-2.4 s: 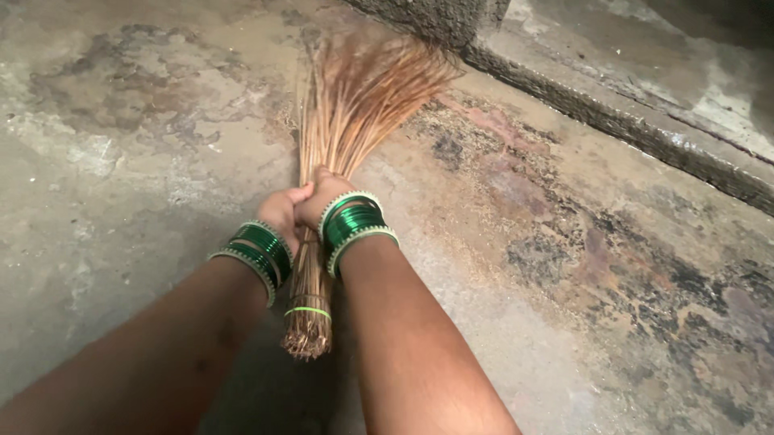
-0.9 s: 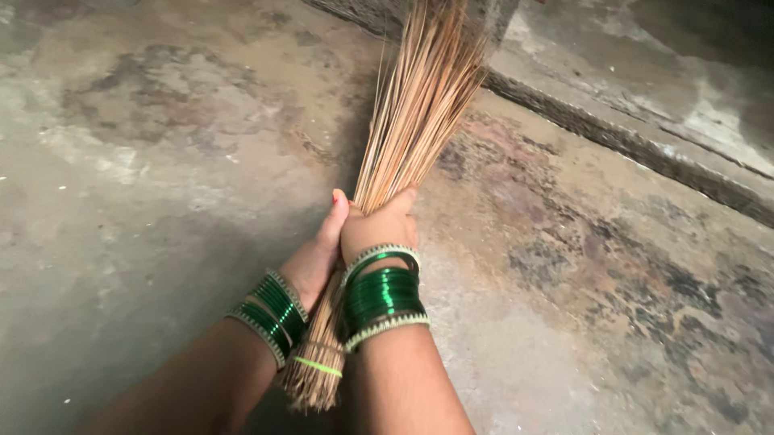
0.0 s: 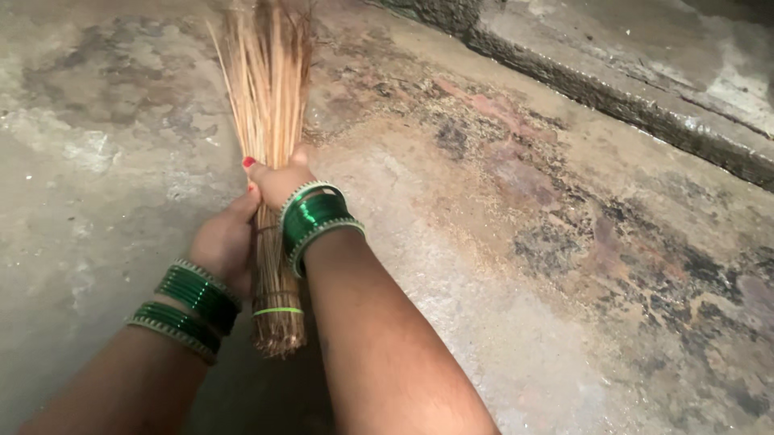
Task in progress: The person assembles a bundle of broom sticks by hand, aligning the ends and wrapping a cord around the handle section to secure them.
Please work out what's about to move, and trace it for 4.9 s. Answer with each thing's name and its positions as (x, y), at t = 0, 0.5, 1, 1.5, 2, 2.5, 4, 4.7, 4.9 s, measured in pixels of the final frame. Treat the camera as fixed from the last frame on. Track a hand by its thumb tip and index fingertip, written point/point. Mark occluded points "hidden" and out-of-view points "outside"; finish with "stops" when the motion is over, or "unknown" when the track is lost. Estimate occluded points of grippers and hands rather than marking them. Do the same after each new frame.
stick broom with green band: (273, 160) (345, 190) (403, 195) (291, 170) (363, 178) (387, 193) (390, 209) (302, 142) (325, 150)
left hand: (252, 188)/(286, 197) (366, 159)/(351, 131) (402, 210)/(417, 200) (287, 178)/(295, 187) (361, 188)/(376, 172) (370, 202)/(385, 207) (375, 223)/(386, 218) (298, 146)/(312, 149) (324, 152)/(338, 144)
right hand: (248, 165)/(287, 149) (315, 204)/(368, 166) (353, 241)/(421, 192) (268, 218)/(287, 176) (321, 235)/(375, 179) (339, 239)/(389, 189) (343, 263)/(396, 205) (280, 193)/(310, 140) (294, 202)/(347, 128)

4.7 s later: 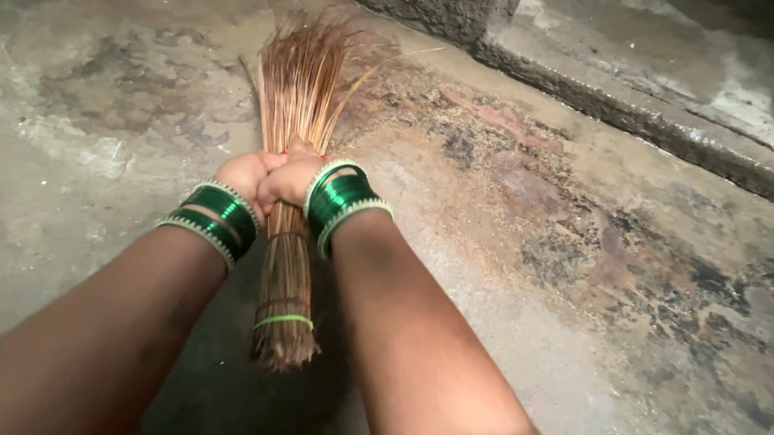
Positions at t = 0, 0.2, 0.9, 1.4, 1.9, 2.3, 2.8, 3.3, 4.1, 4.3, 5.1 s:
stick broom with green band: (293, 151) (315, 159) (358, 202) (282, 161) (344, 183) (387, 223) (319, 169) (344, 165) (337, 186) (314, 171) (406, 194)
left hand: (289, 155)/(303, 159) (314, 161)/(328, 154) (335, 216)/(343, 221) (270, 198)/(284, 190) (334, 188)/(353, 176) (368, 237)/(381, 237) (310, 181)/(323, 186) (339, 163)/(353, 156) (330, 193)/(343, 200) (305, 182)/(315, 187) (391, 197)/(412, 205)
right hand: (269, 203)/(300, 149) (283, 212)/(338, 137) (318, 262)/(358, 202) (255, 213)/(252, 174) (295, 239)/(364, 162) (343, 275)/(390, 223) (293, 212)/(312, 186) (309, 218)/(359, 143) (311, 228)/(325, 198) (298, 219)/(316, 178) (353, 251)/(426, 187)

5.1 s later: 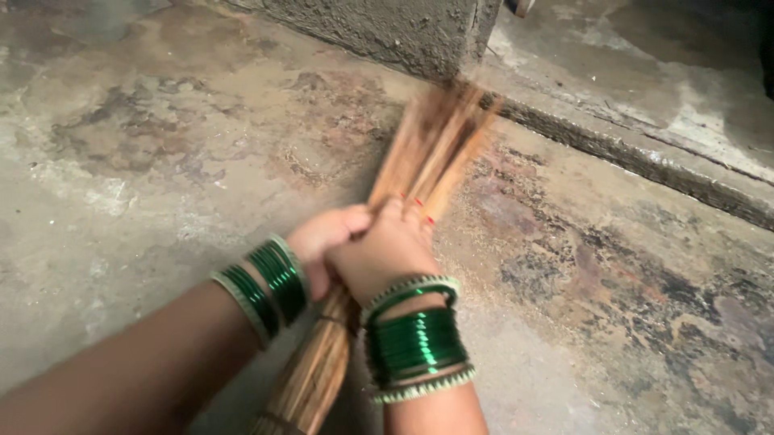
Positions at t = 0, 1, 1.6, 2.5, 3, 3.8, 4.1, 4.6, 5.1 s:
stick broom with green band: (387, 211) (292, 194) (401, 233) (292, 195) (349, 197) (335, 213) (292, 194) (362, 247) (311, 302)
left hand: (372, 214)/(394, 222) (289, 209)/(302, 207) (389, 236)/(413, 246) (276, 214)/(295, 210) (332, 209)/(357, 195) (310, 233)/(329, 231) (283, 200)/(296, 203) (349, 263)/(376, 255) (293, 315)/(320, 300)
right hand: (333, 269)/(406, 203) (277, 245)/(289, 212) (348, 287)/(401, 238) (268, 243)/(283, 213) (296, 244)/(359, 183) (297, 255)/(322, 232) (272, 235)/(281, 203) (295, 313)/(347, 264) (242, 354)/(315, 292)

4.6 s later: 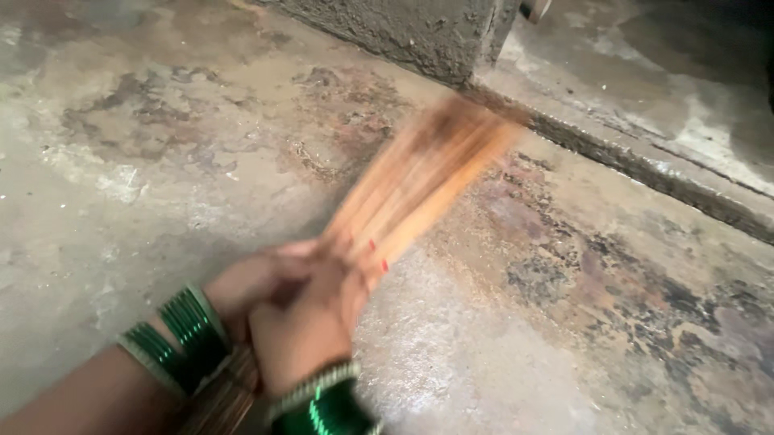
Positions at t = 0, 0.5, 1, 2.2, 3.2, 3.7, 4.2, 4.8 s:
stick broom with green band: (345, 248) (295, 301) (237, 212) (316, 227) (411, 262) (657, 364) outside (572, 343)
left hand: (328, 265)/(359, 255) (275, 315)/(305, 300) (229, 221)/(246, 224) (311, 236)/(327, 239) (402, 269)/(419, 257) (648, 376)/(668, 374) outside (553, 345)/(563, 344)
right hand: (273, 315)/(331, 264) (221, 355)/(300, 291) (198, 266)/(234, 207) (280, 276)/(308, 238) (371, 322)/(420, 246) (599, 416)/(681, 351) outside (533, 393)/(569, 332)

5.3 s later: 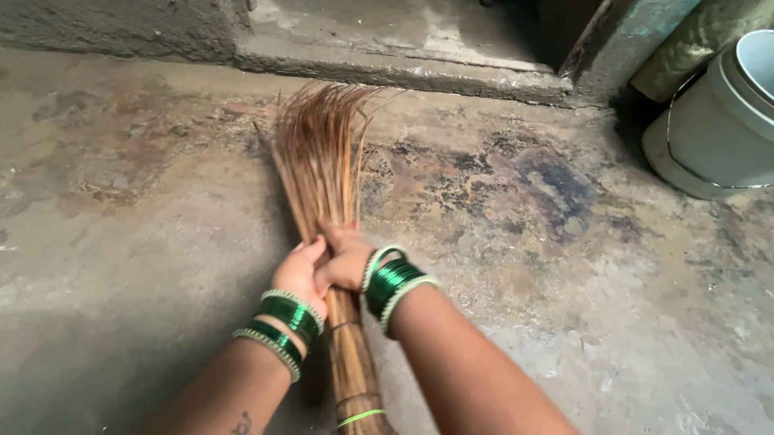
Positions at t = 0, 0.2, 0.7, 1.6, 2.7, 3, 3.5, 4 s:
stick broom with green band: (331, 232) (387, 234) (445, 245) (275, 213) (325, 214) (245, 210) (238, 210) (417, 230)
left hand: (320, 238)/(326, 231) (380, 223)/(387, 219) (432, 249)/(448, 250) (263, 215)/(281, 210) (308, 226)/(325, 221) (232, 227)/(254, 218) (218, 204)/(248, 191) (402, 238)/(418, 235)
right hand: (319, 288)/(326, 217) (376, 276)/(387, 199) (420, 289)/(430, 250) (263, 272)/(265, 193) (302, 267)/(313, 207) (231, 267)/(231, 208) (235, 262)/(215, 178) (397, 285)/(413, 211)

